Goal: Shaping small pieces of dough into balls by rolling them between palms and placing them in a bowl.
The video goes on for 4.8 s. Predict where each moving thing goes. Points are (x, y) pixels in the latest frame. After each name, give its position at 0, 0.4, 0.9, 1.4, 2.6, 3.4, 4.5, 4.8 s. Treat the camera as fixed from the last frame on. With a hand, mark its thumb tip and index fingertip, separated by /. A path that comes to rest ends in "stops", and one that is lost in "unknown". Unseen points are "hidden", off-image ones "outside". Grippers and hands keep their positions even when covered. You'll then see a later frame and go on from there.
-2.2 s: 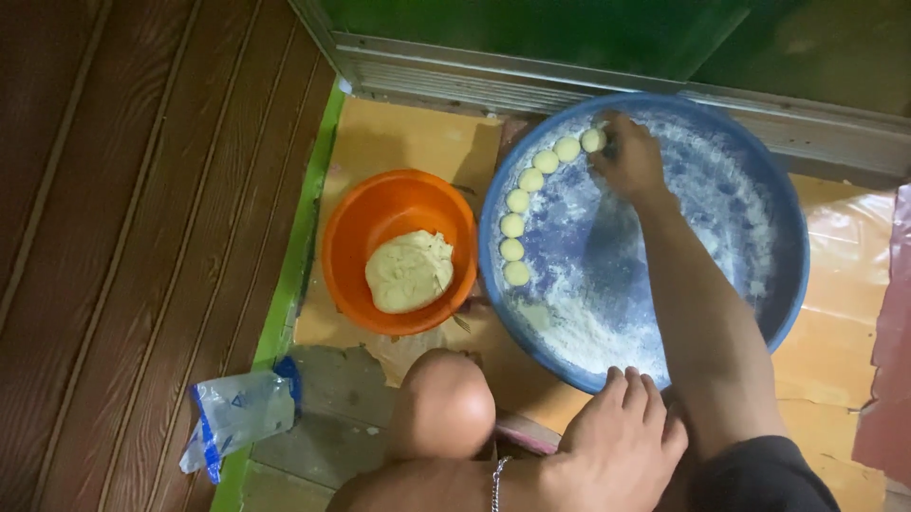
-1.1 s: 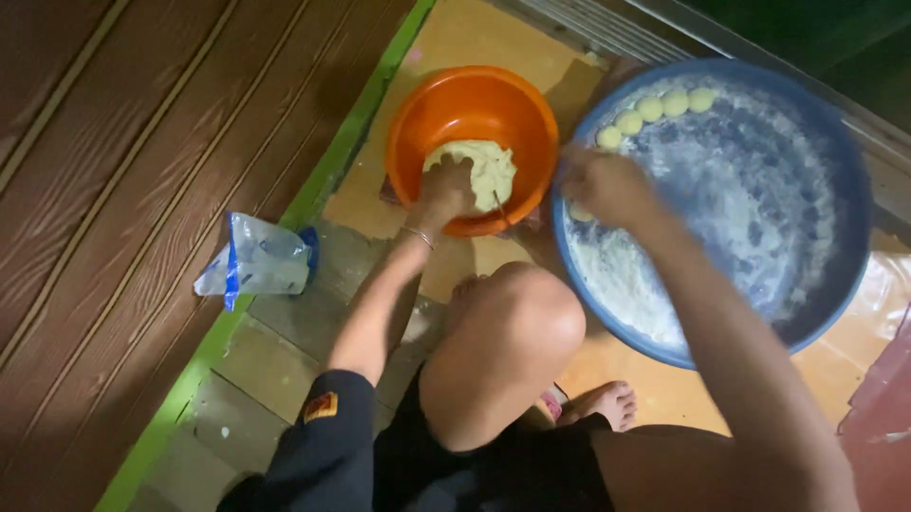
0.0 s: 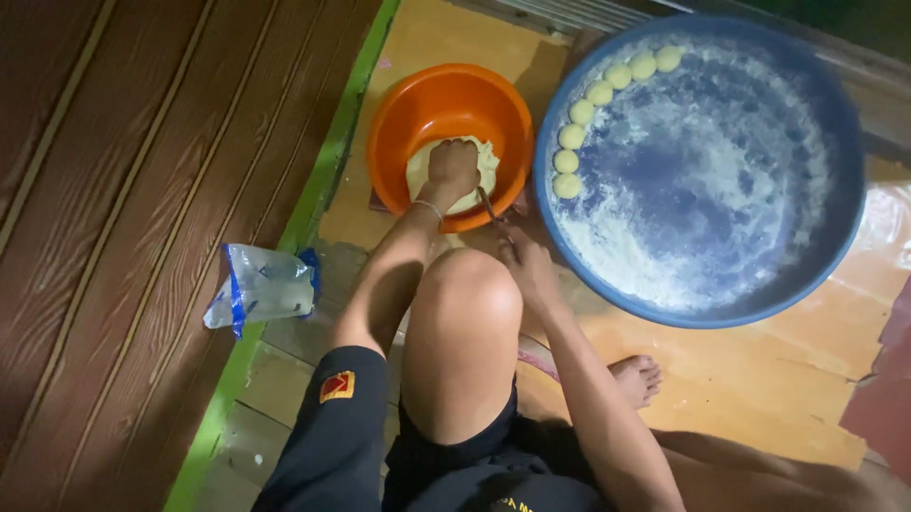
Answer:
small metal knife: (490, 208) (497, 200) (492, 193) (496, 192) hidden (498, 192) (491, 177) (498, 188)
left hand: (475, 168)/(465, 159) (473, 156)/(472, 147) (461, 117)/(465, 112) (490, 147)/(485, 151) (494, 145)/(495, 139) (512, 166)/(493, 155) (461, 122)/(458, 120) (482, 87)/(481, 101)
right hand: (504, 241)/(496, 228) (512, 243)/(502, 225) (504, 221)/(494, 224) (507, 227)/(495, 215) (495, 185)/(481, 180) (497, 217)/(495, 208) (496, 206)/(491, 198) (497, 212)/(500, 203)

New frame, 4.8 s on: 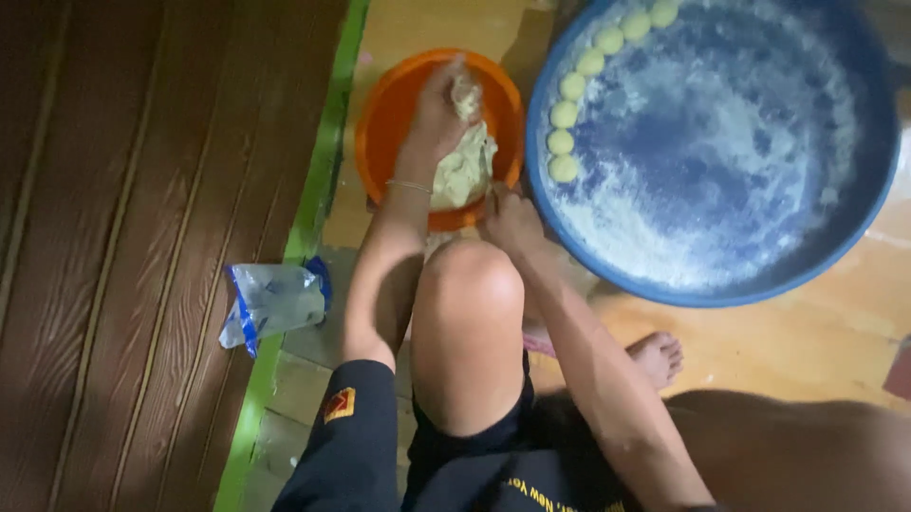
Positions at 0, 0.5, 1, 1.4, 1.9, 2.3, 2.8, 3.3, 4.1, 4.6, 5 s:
piece of dough: (465, 97) (475, 116) (483, 132) (488, 142) (465, 133) (472, 121) hidden hidden hidden hidden hidden
small metal knife: (488, 176) (489, 179) (487, 198) (489, 168) hidden hidden hidden hidden hidden hidden hidden
left hand: (452, 76)/(454, 90) (478, 125)/(480, 130) (489, 156)/(483, 154) (489, 146)/(486, 144) (476, 114)/(465, 115) (477, 102)/(487, 112) (637, 8)/(661, 52) (854, 1)/outside (752, 68)/(909, 54) (743, 94)/(897, 66) (738, 37)/outside
right hand: (490, 203)/(492, 192) (491, 211)/(492, 215) (501, 229)/(494, 232) (500, 214)/(497, 227) (494, 207)/(498, 215) (488, 214)/(488, 222) (592, 188)/(582, 148) (777, 226)/(858, 111) (805, 194)/(827, 74) (803, 197)/(829, 94) (767, 219)/(789, 127)

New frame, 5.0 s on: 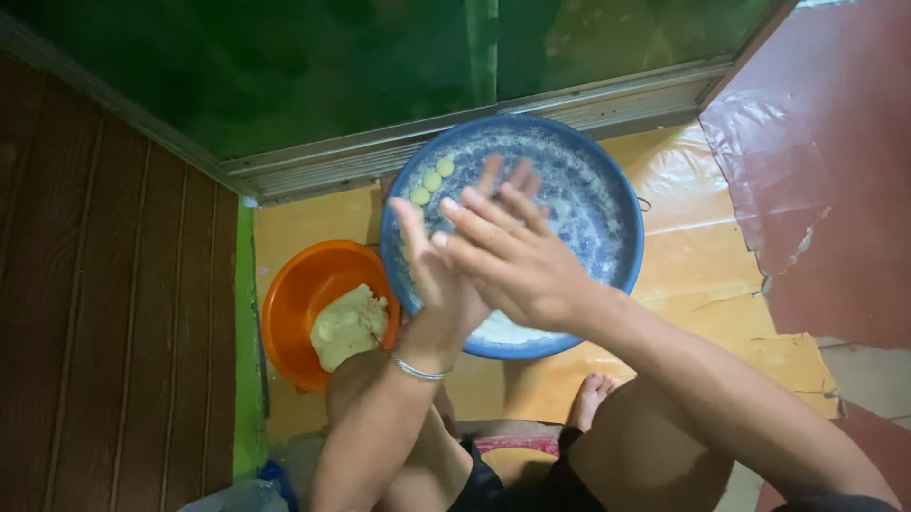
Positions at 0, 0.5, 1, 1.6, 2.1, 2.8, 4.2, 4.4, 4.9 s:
piece of dough: hidden hidden hidden hidden hidden (510, 240) (533, 247) (524, 255) (533, 251)
left hand: (395, 207)/(492, 157) (406, 204)/(497, 169) (435, 224)/(526, 185) (432, 212)/(538, 177) (430, 209)/(526, 174) (529, 238)/(528, 186) (536, 240)/(534, 230) (534, 247)/(533, 233) (534, 242)/(538, 249)
right hand: (464, 289)/(431, 243) (453, 328)/(405, 297) (482, 281)/(436, 257) (460, 339)/(407, 328) (464, 310)/(430, 282) (508, 269)/(507, 200) (553, 225)/(563, 276) (538, 234)/(553, 284) (553, 214)/(569, 265)

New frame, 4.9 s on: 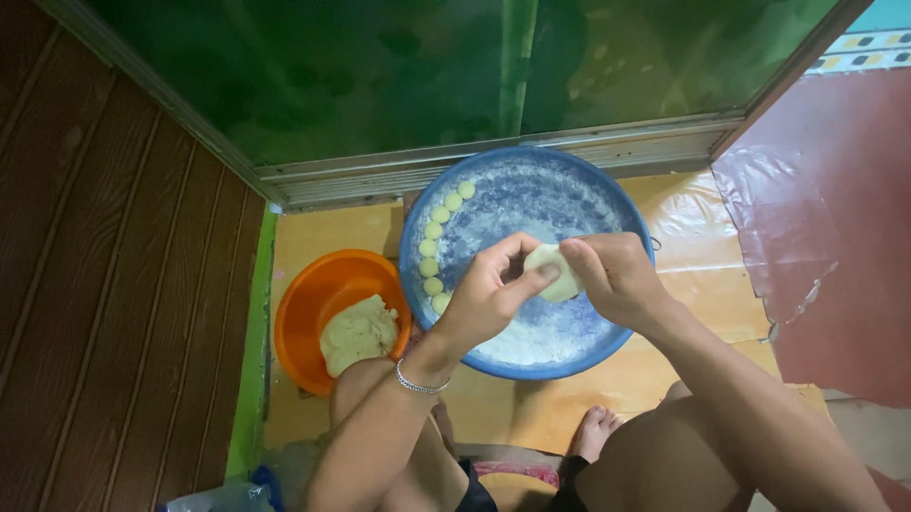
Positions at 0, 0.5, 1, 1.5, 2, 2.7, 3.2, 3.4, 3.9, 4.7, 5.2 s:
left hand: (556, 262)/(558, 270) (566, 276)/(557, 270) (551, 250)/(556, 252) (555, 261)/(553, 268) (558, 280)/(557, 273) (557, 278)/(552, 265) (560, 280)/(558, 278) (551, 284)/(546, 286) (555, 271)/(554, 266) (537, 257)/(542, 261) (566, 278)/(557, 260)
right hand: (574, 239)/(585, 289) (577, 229)/(575, 279) (575, 219)/(564, 276) (581, 215)/(560, 256) (588, 227)/(550, 252) (559, 239)/(564, 263) (589, 229)/(562, 243) (551, 247)/(555, 255) (563, 232)/(567, 244) (559, 234)/(555, 246) (571, 227)/(567, 240)

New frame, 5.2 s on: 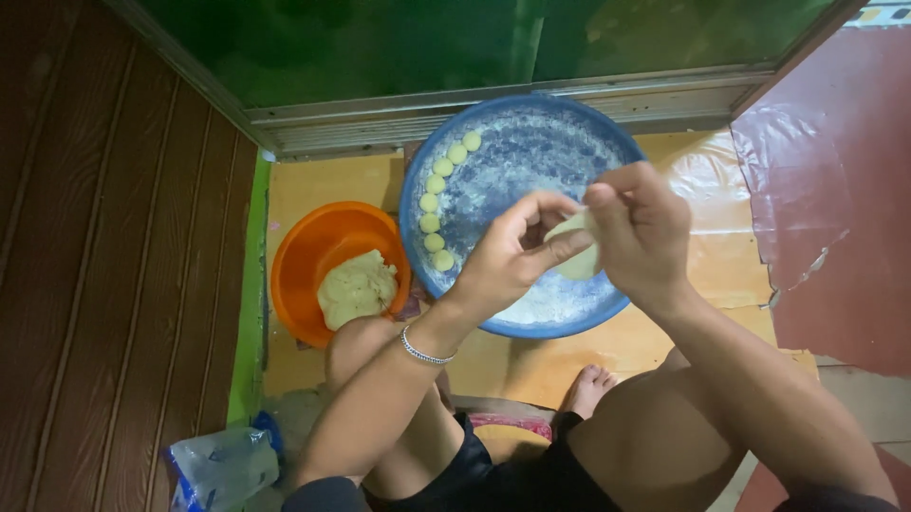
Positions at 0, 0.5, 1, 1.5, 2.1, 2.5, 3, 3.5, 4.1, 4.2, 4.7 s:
piece of dough: (575, 245) (577, 233) (555, 227) (598, 217) (571, 211) (584, 222) (554, 241) (577, 225) (571, 213) (574, 209) (535, 217)
left hand: (585, 240)/(575, 220) (551, 209)/(557, 212) (515, 183)/(524, 189) (393, 176)/(385, 163) (341, 259)/(339, 258) (362, 279)/(358, 283) (516, 223)/(515, 207) (340, 277)/(335, 270) (531, 211)/(530, 199) (562, 218)/(554, 205) (528, 206)/(534, 189)
right hand: (593, 184)/(586, 199) (572, 206)/(578, 204) (549, 224)/(554, 221) (596, 206)/(599, 193) (574, 209)/(574, 188) (585, 211)/(580, 198) (549, 233)/(546, 217) (601, 199)/(580, 204) (605, 187)/(583, 186) (605, 184)/(583, 183) (563, 210)/(556, 210)

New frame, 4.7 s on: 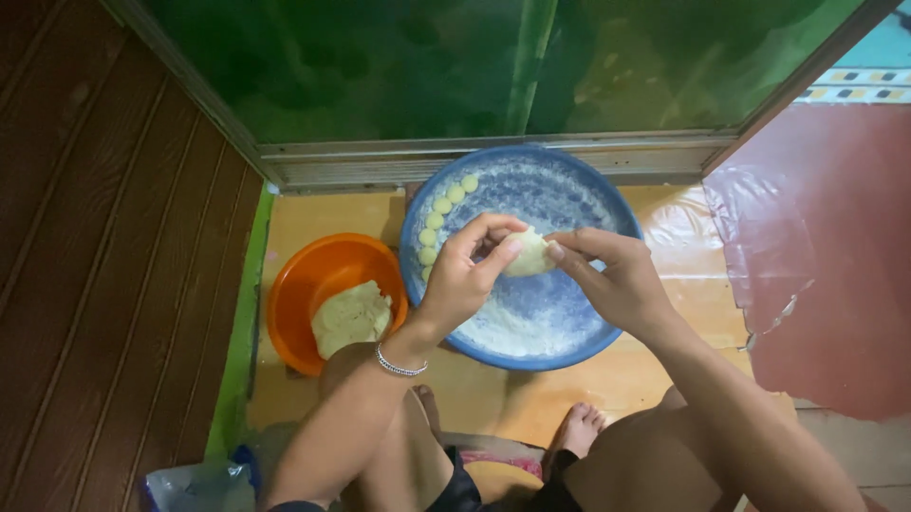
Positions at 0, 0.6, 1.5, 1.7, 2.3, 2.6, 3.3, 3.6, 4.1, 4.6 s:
piece of dough: (527, 253) (528, 272) (538, 280) (538, 286) (545, 285) (539, 295) (532, 285) (518, 296) (523, 277) (535, 274)
left hand: (520, 242)/(526, 228) (519, 255)/(533, 241) (533, 268)/(531, 263) (538, 272)/(534, 267) (544, 281)/(547, 269) (552, 297)/(548, 296) (511, 246)/(527, 269) (525, 251)/(522, 277) (528, 250)/(527, 267) (537, 265)/(533, 264)
right hand: (552, 248)/(546, 248) (550, 273)/(547, 252) (555, 269)/(554, 237) (554, 268)/(548, 233) (551, 262)/(566, 294) (564, 261)/(569, 304) (538, 290)/(559, 320) (532, 299)/(558, 325) (556, 265)/(549, 313) (552, 271)/(575, 311)

